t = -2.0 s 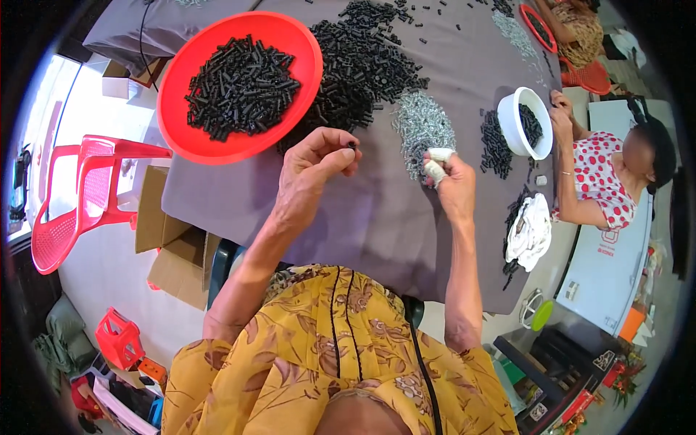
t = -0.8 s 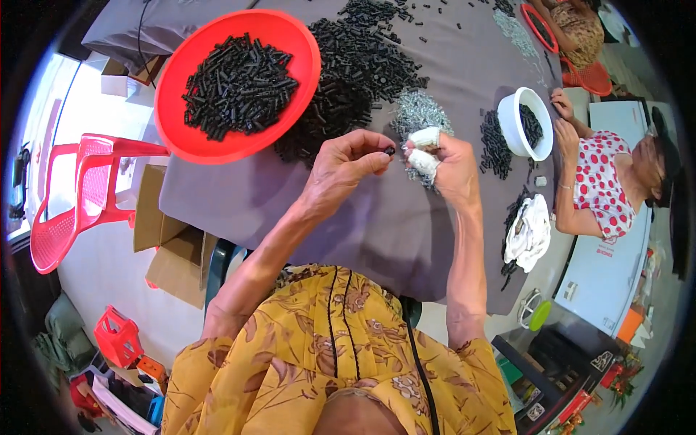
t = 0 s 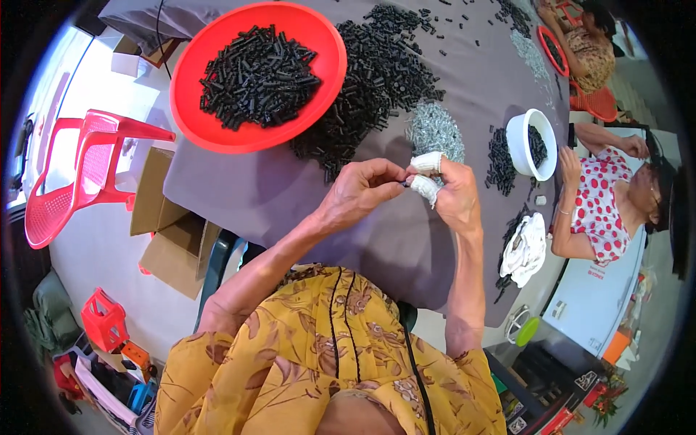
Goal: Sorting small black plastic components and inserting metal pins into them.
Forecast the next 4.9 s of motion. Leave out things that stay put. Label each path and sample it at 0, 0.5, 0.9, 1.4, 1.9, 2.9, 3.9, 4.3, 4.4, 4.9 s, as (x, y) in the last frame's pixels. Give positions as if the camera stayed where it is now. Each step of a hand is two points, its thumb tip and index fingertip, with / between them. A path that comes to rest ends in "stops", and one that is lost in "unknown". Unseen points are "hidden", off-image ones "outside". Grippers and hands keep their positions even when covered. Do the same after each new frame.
black plastic tube component: (403, 183) (347, 144) (347, 140) (361, 137) (400, 140) (424, 144) stops
small black plastic cap: hidden hidden hidden (379, 132) (415, 140) (437, 143) stops
left hand: (398, 189)/(403, 181) (341, 150)/(346, 141) (342, 145)/(346, 137) (355, 144)/(362, 135) (397, 145)/(405, 138) (421, 150)/(426, 143) stops
right hand: (413, 179)/(411, 168) (392, 143)/(387, 133) (390, 137)/(389, 132) (387, 147)/(387, 138) (421, 145)/(420, 127) (446, 146)/(442, 130) (443, 150)/(442, 132) stops

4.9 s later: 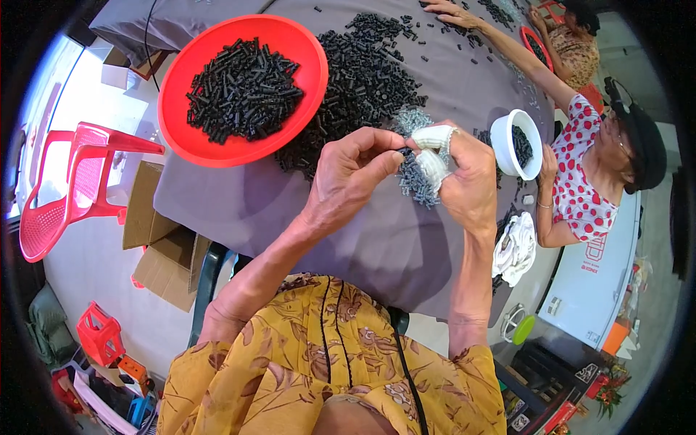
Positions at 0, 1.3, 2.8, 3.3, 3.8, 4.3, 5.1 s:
black plastic tube component: (403, 152) (396, 136) (395, 152) (398, 152) (375, 143) (350, 134) hidden
small black plastic cap: (411, 151) (401, 134) (401, 144) (401, 148) hidden hidden hidden
left hand: (397, 157)/(405, 147) (388, 139)/(394, 131) (385, 141)/(394, 147) (394, 156)/(397, 159) (390, 174)/(393, 176) (344, 140)/(347, 133) (257, 107)/(257, 94)
right hand: (419, 156)/(415, 138) (405, 151)/(411, 128) (393, 163)/(407, 139) (405, 167)/(409, 154) (397, 185)/(402, 173) (384, 169)/(394, 155) (372, 146)/(371, 138)

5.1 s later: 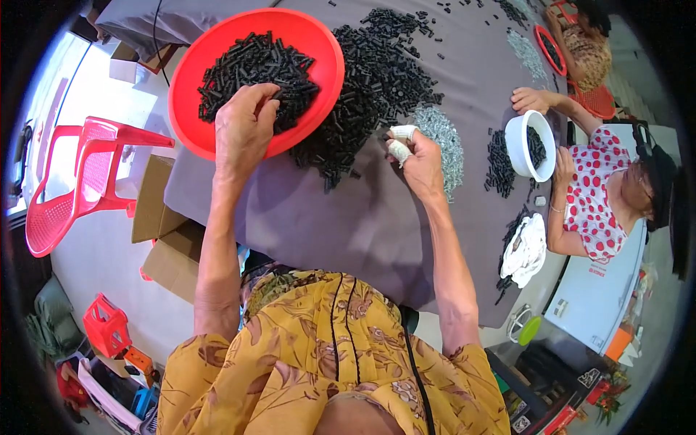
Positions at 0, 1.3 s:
black plastic tube component: (273, 96) (384, 178)
small black plastic cap: (385, 136) (390, 176)
left hand: (273, 102)/(273, 88) (379, 174)/(385, 172)
right hand: (390, 144)/(389, 136) (392, 183)/(395, 167)

